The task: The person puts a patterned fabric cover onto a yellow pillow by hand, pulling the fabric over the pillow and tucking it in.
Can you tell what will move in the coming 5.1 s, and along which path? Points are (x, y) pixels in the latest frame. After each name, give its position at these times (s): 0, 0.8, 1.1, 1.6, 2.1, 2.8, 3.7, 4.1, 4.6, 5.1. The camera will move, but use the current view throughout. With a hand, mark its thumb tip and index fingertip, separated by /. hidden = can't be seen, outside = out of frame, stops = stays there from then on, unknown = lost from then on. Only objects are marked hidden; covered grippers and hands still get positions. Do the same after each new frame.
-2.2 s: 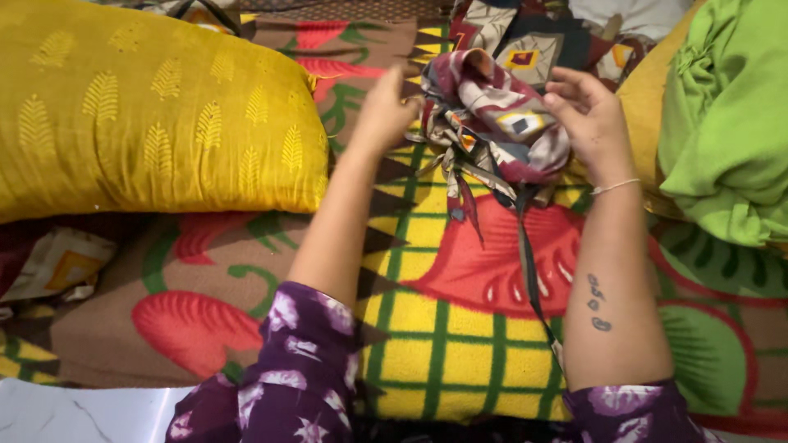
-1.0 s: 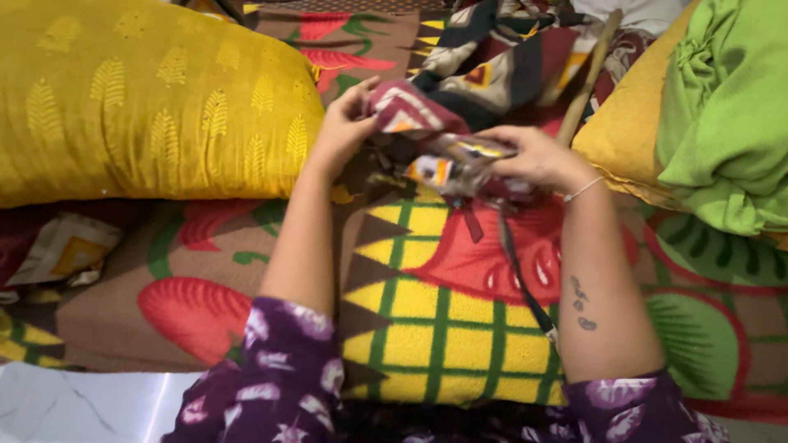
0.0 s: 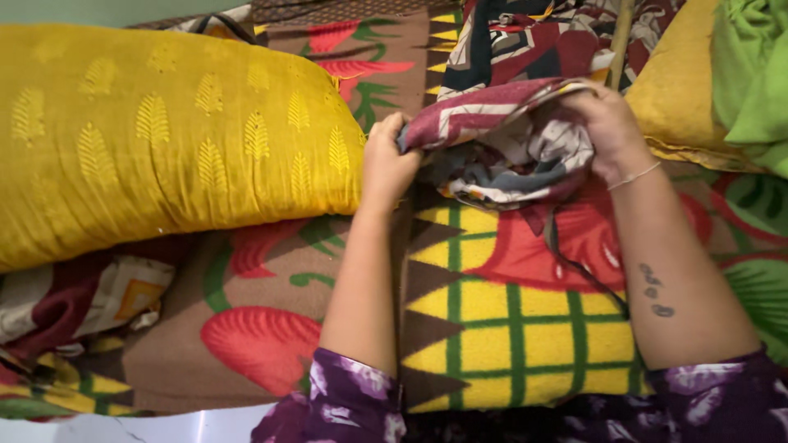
patterned fabric pillow cover: (499, 133) (488, 145) (501, 149) (476, 149) (501, 160) (500, 144) (517, 152) (489, 169) (505, 161) (493, 157)
left hand: (420, 146)/(413, 127) (427, 135)/(424, 123) (457, 158)/(449, 144) (393, 104)/(422, 105) (476, 157)/(436, 114) (399, 121)/(414, 111) (459, 162)/(443, 140) (417, 129)/(418, 121) (423, 137)/(432, 119) (459, 143)/(419, 97)
right hand: (564, 105)/(556, 97) (505, 136)/(490, 136) (528, 116)/(513, 120) (493, 147)/(491, 131) (510, 125)/(503, 134) (580, 95)/(566, 94) (582, 103)/(584, 73) (505, 163)/(492, 156) (578, 87)/(581, 73) (520, 148)/(514, 121)

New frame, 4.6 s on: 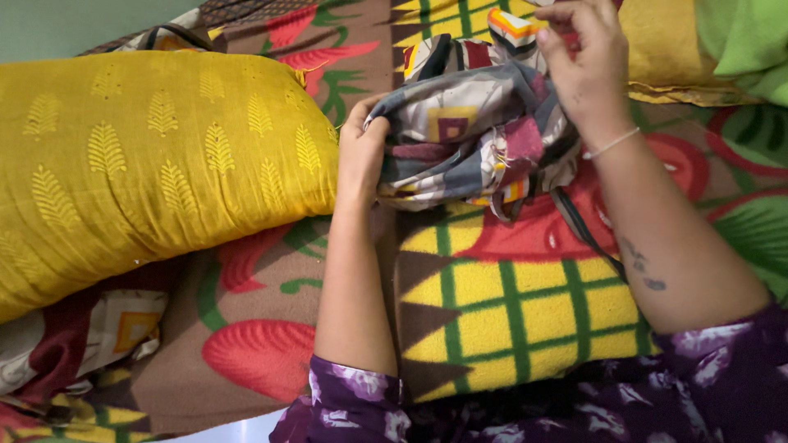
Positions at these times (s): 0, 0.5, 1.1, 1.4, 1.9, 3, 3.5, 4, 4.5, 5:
patterned fabric pillow cover: (474, 133) (462, 130) (456, 123) (424, 115) (394, 145) (464, 113) (468, 139) (491, 122) (455, 121) (489, 119)
left hand: (385, 122)/(392, 100) (421, 123)/(372, 80) (431, 106)/(424, 93) (369, 99)/(364, 88) (289, 104)/(302, 99) (379, 92)/(330, 88) (409, 145)/(395, 114) (398, 143)/(380, 112) (400, 131)/(399, 86) (464, 154)/(443, 114)
right hand: (537, 39)/(538, 24) (489, 116)/(479, 88) (490, 99)/(474, 75) (514, 68)/(523, 45) (518, 127)/(479, 88) (532, 109)/(503, 82) (482, 161)/(472, 102) (550, 46)/(532, 51) (486, 105)/(488, 45) (527, 55)/(518, 40)

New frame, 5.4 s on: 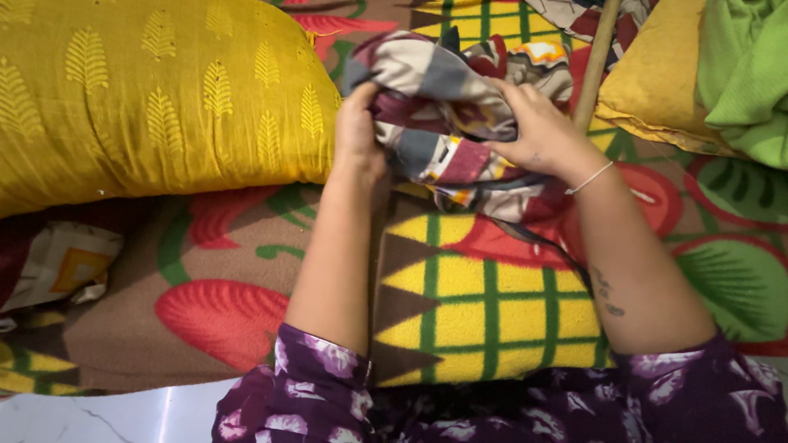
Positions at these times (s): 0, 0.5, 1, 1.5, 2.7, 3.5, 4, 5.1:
patterned fabric pillow cover: (453, 121) (471, 89) (476, 67) (470, 103) (443, 109) (427, 102) (457, 110) (474, 129)
left hand: (382, 82)/(398, 77) (358, 69)/(362, 56) (357, 65)/(372, 53) (384, 124)/(365, 118) (406, 82)/(409, 80) (403, 109)/(392, 83) (408, 134)/(380, 94) (408, 105)/(426, 102)
right hand: (487, 148)/(492, 77) (581, 55)/(556, 44) (591, 67)/(569, 62) (570, 81)/(560, 60) (473, 122)/(489, 57) (466, 123)/(480, 58) (505, 82)/(493, 84) (547, 64)/(526, 68)

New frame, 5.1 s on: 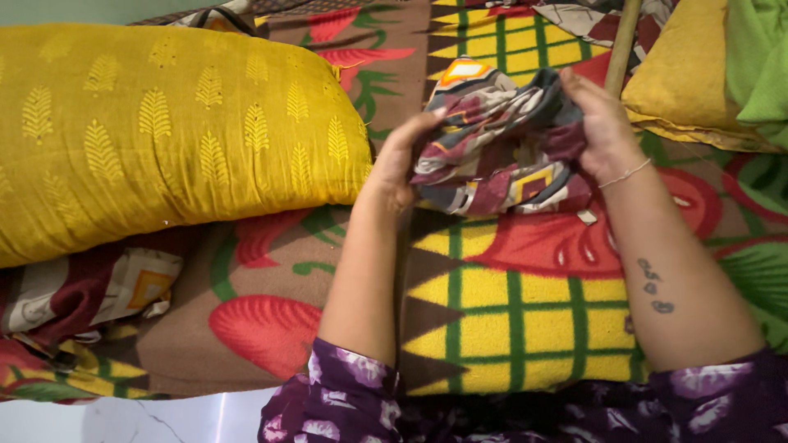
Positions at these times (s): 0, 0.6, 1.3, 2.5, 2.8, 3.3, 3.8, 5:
patterned fabric pillow cover: (499, 141) (439, 127) (501, 94) (557, 108) (547, 102) (483, 129) (467, 137) (481, 150)
left hand: (432, 123)/(450, 119) (339, 92)/(358, 73) (359, 91)/(375, 73) (470, 198)/(472, 152) (408, 104)/(408, 100) (420, 108)/(385, 77) (434, 137)/(400, 85) (400, 136)/(414, 120)
right hand: (571, 73)/(550, 79) (510, 146)/(500, 149) (635, 43)/(598, 29) (682, 24)/(656, 30) (671, 20)/(640, 24) (532, 141)/(545, 87) (507, 162)/(502, 151) (542, 110)/(519, 95)

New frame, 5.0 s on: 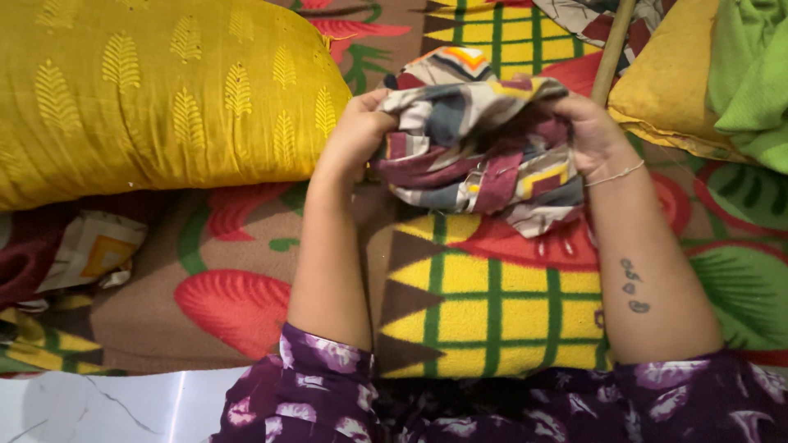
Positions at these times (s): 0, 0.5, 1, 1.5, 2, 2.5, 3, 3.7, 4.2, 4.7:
patterned fabric pillow cover: (478, 141) (310, 86) (233, 93) (298, 48) (596, 137) (125, 97) (178, 66) (214, 103) (327, 89) (321, 90)
yellow leaf-embroidered pillow: (140, 92) (140, 92) (8, 73) (94, 77) (420, 69) (420, 69) (416, 78) (469, 53) (490, 57) (556, 70)
left hand: (395, 120)/(410, 105) (227, 93)/(204, 51) (140, 141)/(97, 130) (219, 115)/(169, 99) (507, 129)/(522, 98) (99, 171)/(102, 119) (241, 104)/(181, 87) (318, 102)/(302, 108) (382, 96)/(376, 92) (284, 74)/(292, 61)
right hand: (542, 105)/(520, 87) (475, 131)/(472, 115) (362, 135)/(371, 154) (458, 84)/(441, 82) (707, 40)/(712, 31) (627, 56)/(646, 34) (447, 139)/(423, 83) (552, 36)/(543, 38) unknown

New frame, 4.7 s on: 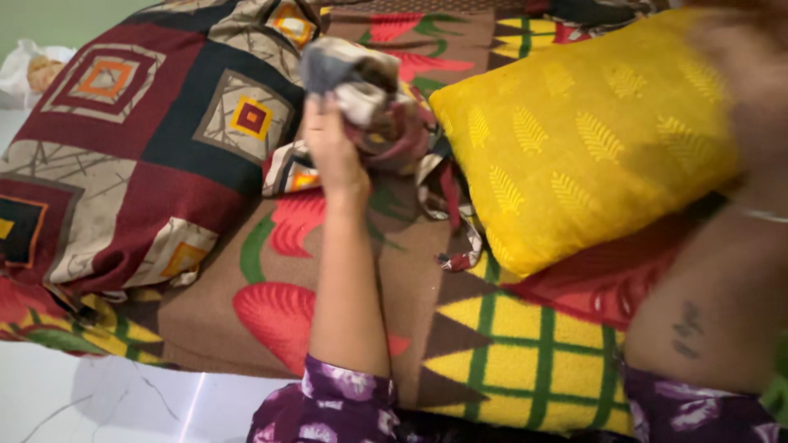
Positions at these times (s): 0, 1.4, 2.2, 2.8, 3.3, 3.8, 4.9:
patterned fabric pillow cover: (367, 113) (414, 110) (414, 110) (414, 110) (400, 105) (409, 91) (385, 94)
yellow leaf-embroidered pillow: (616, 129) (623, 158) (623, 158) (633, 128) (598, 99) (621, 81) (593, 68)
left hand: (334, 98)/(342, 86) (440, 120)/(452, 85) (389, 112)/(396, 96) (382, 111)/(384, 104) (411, 90)/(419, 80) (451, 98)/(453, 83) (447, 112)/(442, 105)
right hand: (652, 59)/(652, 25) (573, 250)/(545, 164) (508, 274)/(499, 210) (650, 190)/(649, 113) (510, 158)/(484, 109) (488, 97)/(478, 60) (505, 88)/(479, 47)

